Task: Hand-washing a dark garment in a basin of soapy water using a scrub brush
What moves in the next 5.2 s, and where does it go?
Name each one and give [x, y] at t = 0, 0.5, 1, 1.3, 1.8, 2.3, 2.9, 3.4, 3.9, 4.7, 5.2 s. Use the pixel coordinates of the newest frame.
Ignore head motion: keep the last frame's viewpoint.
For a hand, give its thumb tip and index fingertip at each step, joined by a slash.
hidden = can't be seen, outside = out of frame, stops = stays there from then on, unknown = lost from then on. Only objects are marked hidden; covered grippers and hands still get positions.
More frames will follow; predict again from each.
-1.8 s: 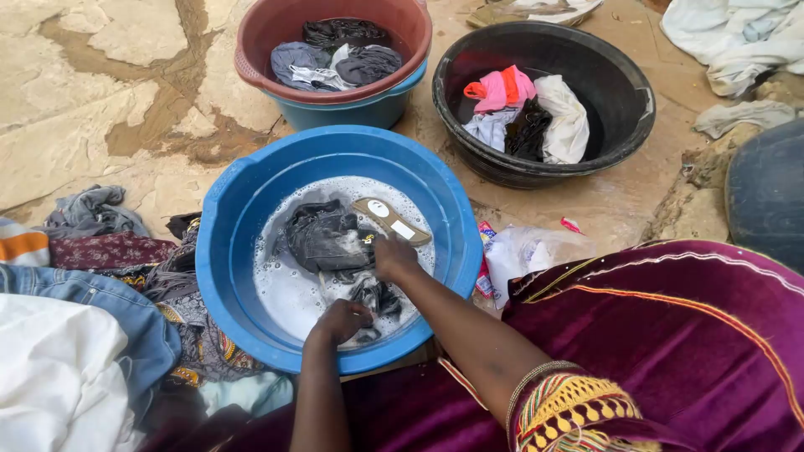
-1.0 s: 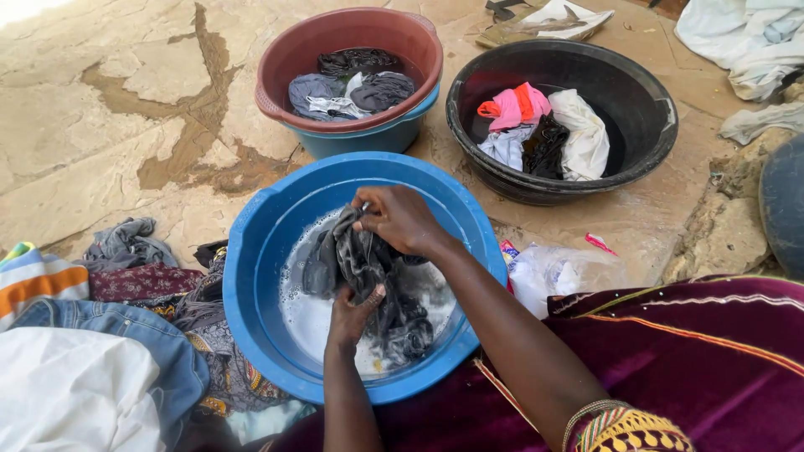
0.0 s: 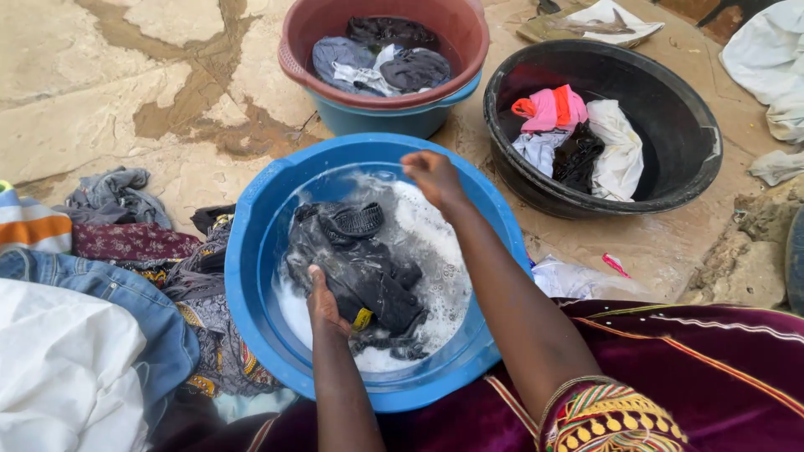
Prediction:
dark grey garment: [358, 274] [355, 257] [349, 270] [344, 259] [319, 247] [314, 269] [294, 281] [318, 262] [311, 257] stops
wooden scrub brush: hidden hidden [399, 252] [414, 260] [383, 271] [303, 241] [302, 271] [323, 224] [337, 220] [403, 255] [318, 239]
left hand: [317, 256]/[324, 274] [334, 273]/[322, 289] [308, 272]/[301, 292] [316, 262]/[322, 268] [274, 250]/[308, 254] [332, 276]/[345, 266] [309, 268]/[323, 261] [326, 263]/[335, 261] [320, 256]/[332, 277] [270, 252]/[301, 254] [325, 256]/[344, 256]
right hand: [404, 172]/[403, 164] [416, 245]/[434, 242] [396, 265]/[412, 256] [397, 265]/[416, 246] [358, 277]/[359, 248] [272, 237]/[277, 220] [279, 272]/[282, 248] [297, 229]/[299, 209] [306, 213]/[312, 190] [362, 254]/[375, 226] [284, 233]/[277, 204]

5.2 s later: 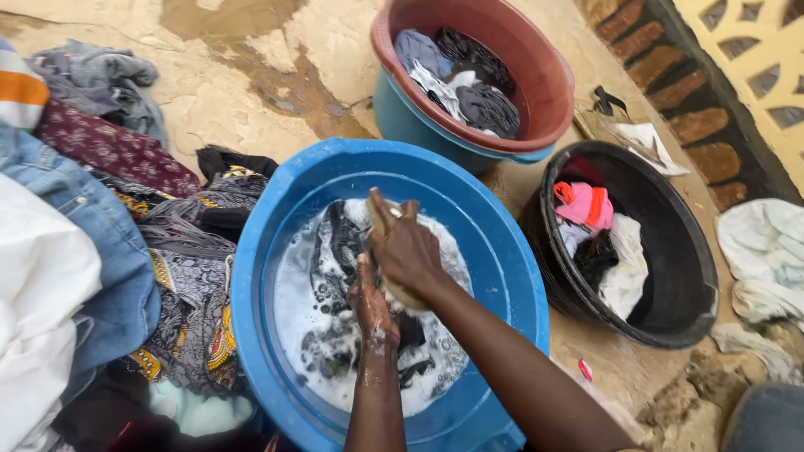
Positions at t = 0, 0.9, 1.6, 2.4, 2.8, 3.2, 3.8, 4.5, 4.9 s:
dark grey garment: [344, 257] [341, 260] [403, 275] [387, 292] [394, 276] [391, 283] [394, 279] [380, 265] [385, 267]
wooden scrub brush: [387, 249] [381, 282] [470, 273] [452, 276] [463, 302] [448, 321] [438, 275] [447, 293] [443, 303]
left hand: [367, 262]/[385, 268] [362, 279]/[368, 276] [371, 248]/[378, 238] [378, 260]/[329, 267] [369, 267]/[347, 255] [350, 256]/[344, 248] [360, 259]/[356, 251] [370, 273]/[352, 255] [365, 270]/[352, 256]
right hand: [370, 235]/[367, 193] [367, 276]/[354, 239] [456, 247]/[491, 230] [435, 274]/[448, 237] [448, 286]/[475, 268] [440, 295]/[468, 272] [434, 257]/[439, 252] [432, 265]/[451, 264] [435, 273]/[445, 276]

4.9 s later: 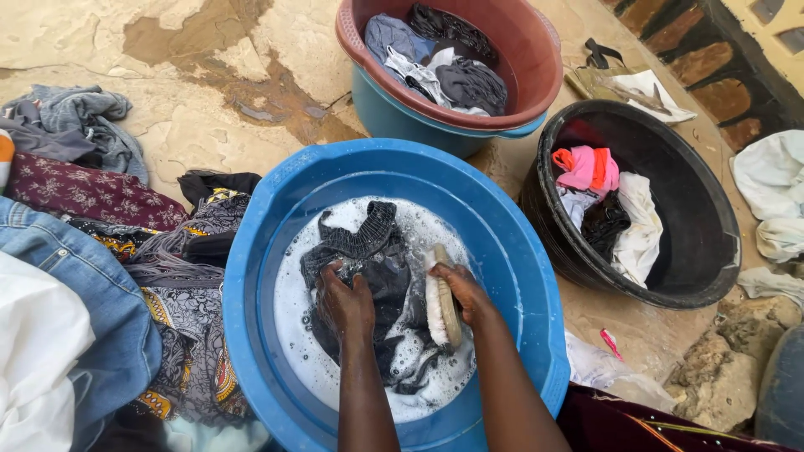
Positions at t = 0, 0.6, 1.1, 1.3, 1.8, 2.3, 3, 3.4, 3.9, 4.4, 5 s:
dark grey garment: [374, 270] [391, 271] [372, 276] [390, 275] [351, 269] [395, 263] [379, 270] [365, 270] [391, 300] [389, 314] [396, 329]
wooden scrub brush: [441, 298] [467, 262] [434, 271] [499, 242] [423, 334] [457, 193] [440, 272] [440, 282] [366, 218] [359, 244] [357, 260]
left hand: [354, 276]/[340, 263] [383, 284]/[370, 270] [382, 288]/[370, 283] [355, 257]/[350, 256] [279, 267]/[313, 246] [403, 272]/[399, 285] [330, 261]/[347, 262] [303, 262]/[325, 258] [363, 265]/[370, 261] [360, 263]/[377, 270] [355, 276]/[366, 287]
right hand: [428, 269]/[441, 269] [459, 233]/[462, 216] [411, 254]/[429, 199] [493, 212]/[505, 193] [404, 322]/[392, 275] [431, 194]/[443, 131] [428, 256]/[443, 230] [418, 281]/[418, 247] [347, 207]/[347, 167] [338, 228]/[340, 190] [336, 245]/[338, 210]

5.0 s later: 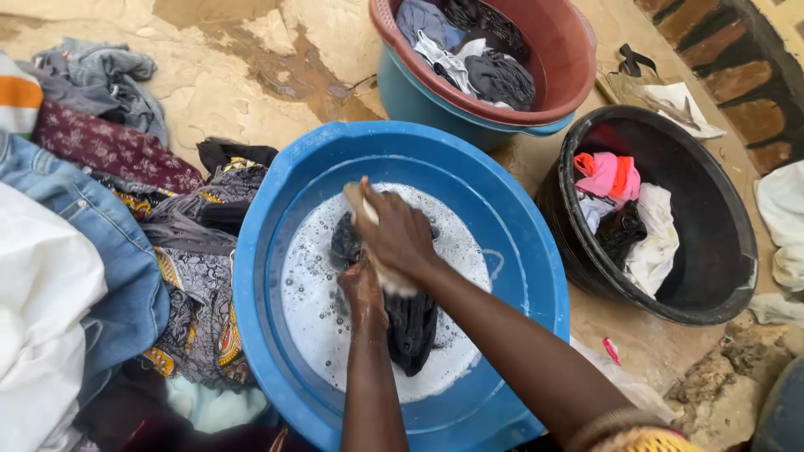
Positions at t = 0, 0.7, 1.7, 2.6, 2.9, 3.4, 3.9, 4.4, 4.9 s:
dark grey garment: [404, 311] [392, 275] [393, 282] [409, 271] [406, 276] [419, 293] [427, 290] stops
wooden scrub brush: [374, 239] [471, 244] [469, 243] [475, 231] [495, 222] [488, 212] [489, 237] [489, 260] [489, 261]
left hand: [368, 256]/[378, 268] [330, 239]/[349, 256] [344, 243]/[359, 263] [394, 229]/[375, 206] [394, 237]/[370, 218] [394, 246]/[381, 248] [402, 245]/[394, 251] [409, 244]/[402, 234] [404, 244]/[403, 236]
right hand: [355, 221]/[360, 187] [457, 229]/[480, 198] [455, 251]/[426, 198] [478, 240]/[458, 200] [498, 233]/[476, 192] [492, 224]/[470, 179] [486, 246]/[468, 206] [485, 269]/[467, 231] [484, 273]/[469, 235]

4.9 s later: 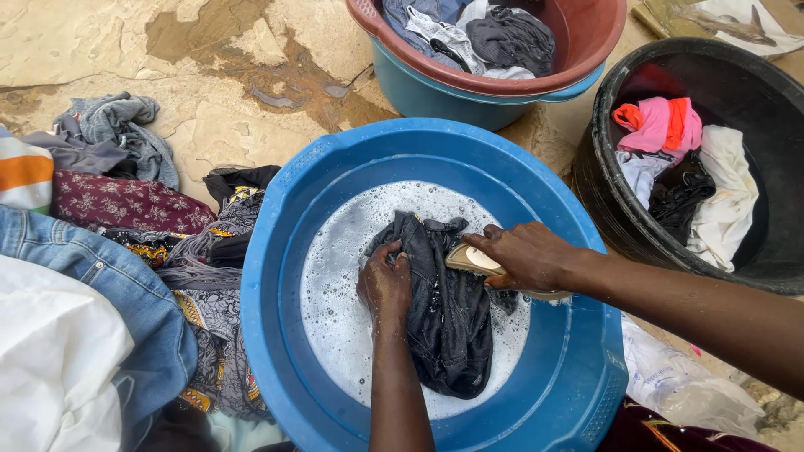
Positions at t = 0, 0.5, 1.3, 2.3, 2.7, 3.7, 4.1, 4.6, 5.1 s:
dark grey garment: [437, 301] [431, 298] [430, 302] [427, 301] [425, 302] [427, 305] [445, 310] [440, 328] [443, 318]
wooden scrub brush: [495, 266] [494, 267] [497, 270] [494, 275] [494, 273] [478, 243] [419, 208] [422, 223] [435, 232]
left hand: [402, 259]/[400, 250] [379, 249]/[358, 236] [381, 251]/[368, 250] [394, 240]/[372, 248] [366, 243]/[369, 263] [358, 235]/[376, 262] [394, 233]/[404, 267] [390, 259]/[399, 261] [378, 238]/[396, 269]
right hand: [490, 280]/[470, 240] [488, 281]/[467, 240] [488, 282]/[471, 243] [474, 268]/[480, 239] [470, 266]/[477, 238] [458, 227]/[468, 198] [401, 189]/[406, 164] [403, 201]/[407, 176] [414, 214]/[416, 186]

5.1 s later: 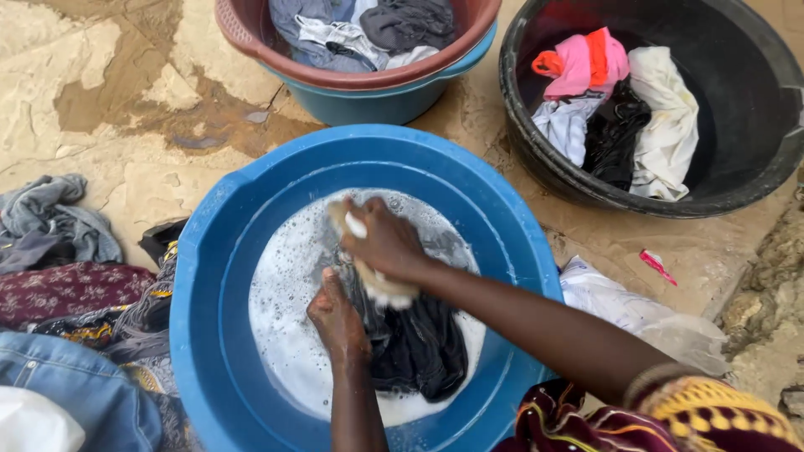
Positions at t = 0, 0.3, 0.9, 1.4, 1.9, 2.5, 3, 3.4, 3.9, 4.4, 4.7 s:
dark grey garment: [408, 333] [397, 280] [403, 270] [404, 277] [402, 308] [416, 276] [417, 326] [394, 322] [407, 344] [416, 336] [420, 340]
wooden scrub brush: [372, 254] [378, 350] [379, 329] [389, 351] [421, 230] [386, 334] [425, 251] [410, 257] [400, 268] [392, 280] [389, 285]
left hand: [324, 273]/[351, 297] [302, 272]/[329, 287] [307, 271]/[332, 276] [313, 278]/[328, 278] [320, 261]/[340, 264] [317, 267]/[327, 266] [376, 295]/[379, 297] [438, 310]/[426, 295] [377, 318]/[382, 319] [420, 328]/[395, 333] [409, 333]/[389, 332]
right hand: [341, 245]/[343, 213] [353, 350]/[333, 301] [358, 330]/[334, 277] [363, 354]/[341, 293] [406, 238]/[396, 194] [364, 332]/[343, 277] [398, 250]/[402, 199] [388, 268]/[393, 219] [391, 286]/[385, 229] [393, 299]/[379, 257] [386, 308]/[381, 267]

